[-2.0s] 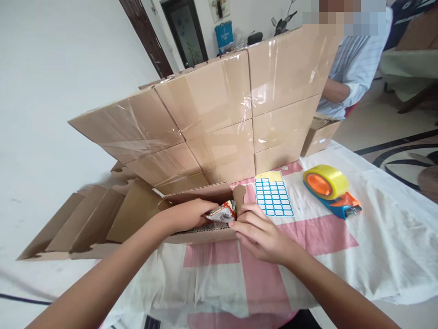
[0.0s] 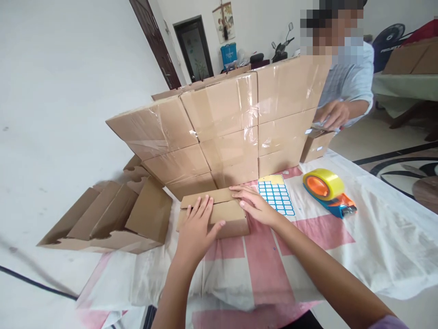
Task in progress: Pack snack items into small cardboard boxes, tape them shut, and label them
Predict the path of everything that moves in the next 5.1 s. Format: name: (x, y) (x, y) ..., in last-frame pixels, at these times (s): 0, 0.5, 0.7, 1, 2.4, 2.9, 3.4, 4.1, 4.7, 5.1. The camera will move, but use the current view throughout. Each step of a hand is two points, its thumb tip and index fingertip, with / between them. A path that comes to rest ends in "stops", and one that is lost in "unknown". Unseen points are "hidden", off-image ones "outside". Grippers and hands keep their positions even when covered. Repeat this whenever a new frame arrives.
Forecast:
tape dispenser with yellow roll: (326, 191) (326, 191) (326, 191) (321, 195) (271, 219) (281, 213) (278, 218) (267, 236) (266, 258) (273, 258)
left hand: (221, 219)/(213, 198) (227, 223)/(224, 201) (228, 223)/(225, 201) (228, 222)/(223, 201) (267, 237)/(271, 239) (278, 258)/(278, 257) (274, 263)/(270, 254) (273, 292)/(264, 294) outside outside/(273, 316)
right hand: (238, 202)/(231, 197) (297, 172)/(304, 161) unknown

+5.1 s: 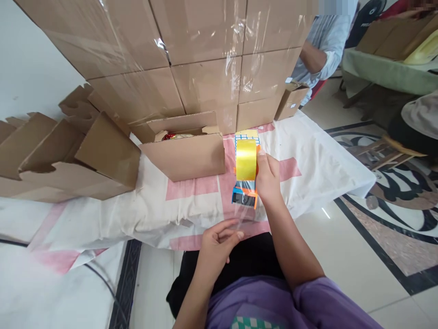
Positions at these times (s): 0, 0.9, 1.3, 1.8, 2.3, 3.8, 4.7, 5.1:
tape dispenser with yellow roll: (246, 170) (253, 189) (253, 203) (256, 207) (259, 202) (259, 210) (266, 210) (255, 214)
left hand: (245, 230)/(239, 221) (242, 234)/(242, 238) (244, 238)/(244, 242) (244, 243)/(245, 246) (248, 261)/(247, 262) (241, 240)/(238, 254) (246, 251)/(232, 267) (245, 247)/(233, 262)
right hand: (260, 147)/(256, 169) (254, 169)/(247, 174) (253, 176)/(247, 186) (261, 175)/(251, 187) (266, 172)/(257, 183) (280, 181)/(257, 189) (282, 187)/(267, 191) (273, 185)/(252, 194)

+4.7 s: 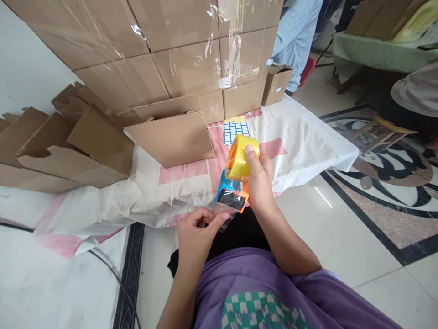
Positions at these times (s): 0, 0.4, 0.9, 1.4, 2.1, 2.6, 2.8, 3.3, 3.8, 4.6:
tape dispenser with yellow roll: (239, 170) (231, 177) (231, 175) (233, 171) (222, 184) (226, 182) (230, 180) (232, 179) (236, 177) (289, 139)
left hand: (227, 213)/(215, 228) (227, 210)/(216, 224) (225, 204)/(215, 219) (220, 207)/(211, 221) (222, 215)/(208, 230) (215, 213)/(211, 233) (215, 212)/(211, 228) (217, 210)/(209, 231) (228, 209)/(217, 224) (190, 210)/(196, 217)
right hand: (249, 145)/(240, 154) (244, 146)/(230, 161) (243, 149)/(232, 160) (241, 151)/(236, 157) (228, 156)/(219, 168) (233, 153)/(222, 164) (239, 151)/(228, 164) (243, 152)/(233, 163) (248, 148)/(237, 162) (313, 113)/(297, 122)

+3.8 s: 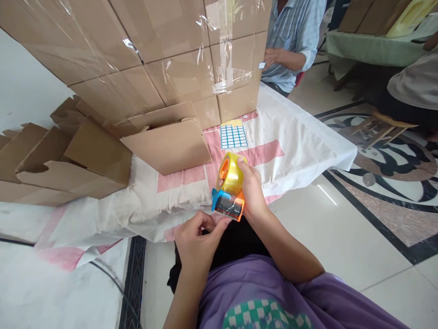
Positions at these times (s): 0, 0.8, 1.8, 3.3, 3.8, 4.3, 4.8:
small cardboard box: (168, 142) (168, 142) (168, 142) (169, 127) (174, 132) stops
tape dispenser with yellow roll: (231, 184) (283, 143) (256, 118) stops
strip of clear tape: hidden (189, 228) (180, 187) (173, 78) (169, 109) (162, 122) (166, 127)
left hand: (225, 216)/(214, 232) (186, 220)/(193, 225) (176, 187)/(183, 185) (154, 135)/(165, 104) (164, 137)/(168, 124) (158, 136)/(158, 119) (158, 135)/(165, 128)
right hand: (241, 155)/(232, 168) (304, 117)/(289, 126) (176, 178)/(181, 188) (175, 75)/(177, 82) (165, 102)/(168, 107) (157, 110)/(163, 119) (164, 117)/(168, 124)

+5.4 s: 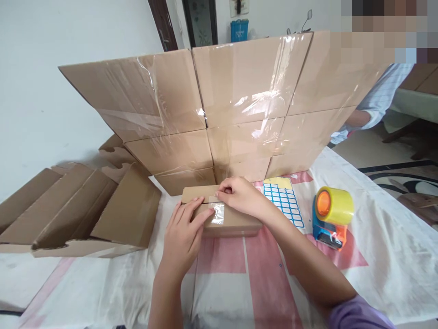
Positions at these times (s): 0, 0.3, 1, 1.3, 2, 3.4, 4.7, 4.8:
small cardboard box: (219, 212) (220, 212) (219, 215) (220, 215) (220, 218) (198, 206) stops
strip of clear tape: (217, 210) (217, 208) (218, 212) (219, 212) (217, 210) (197, 207) stops
sheet of blue-bordered labels: (283, 201) (283, 201) (283, 201) (283, 201) (283, 201) (286, 219) (287, 237) (287, 238)
left hand: (196, 221)/(212, 212) (199, 224)/(214, 216) (209, 235)/(224, 231) (214, 236)/(226, 233) (214, 241)/(227, 220) (288, 228)/(271, 200) (277, 218)/(273, 202) (274, 217)/(271, 201)
right hand: (218, 193)/(222, 201) (217, 192)/(224, 201) (220, 189)/(223, 181) (211, 201)/(218, 192) (235, 179)/(234, 181) (286, 202)/(280, 205) (277, 211)/(286, 221) (276, 211)/(284, 221)

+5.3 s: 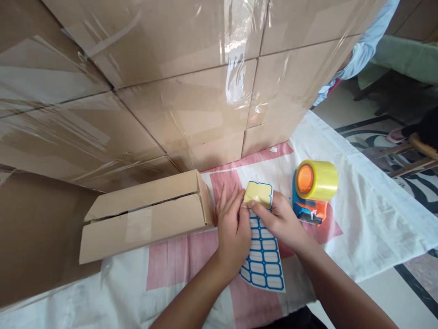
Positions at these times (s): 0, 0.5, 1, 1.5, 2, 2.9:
sheet of blue-bordered labels: (262, 238) (261, 234) (262, 211) (256, 210) stops
left hand: (242, 204)/(246, 187) (240, 199)/(245, 201) (232, 197)/(238, 191) (243, 203)/(246, 205) (242, 204)/(243, 203) (246, 205)/(245, 206)
right hand: (249, 201)/(249, 208) (251, 199)/(252, 204) (261, 187)/(258, 187) (245, 197)/(247, 209) (249, 201)/(244, 198) (250, 201)/(247, 202)

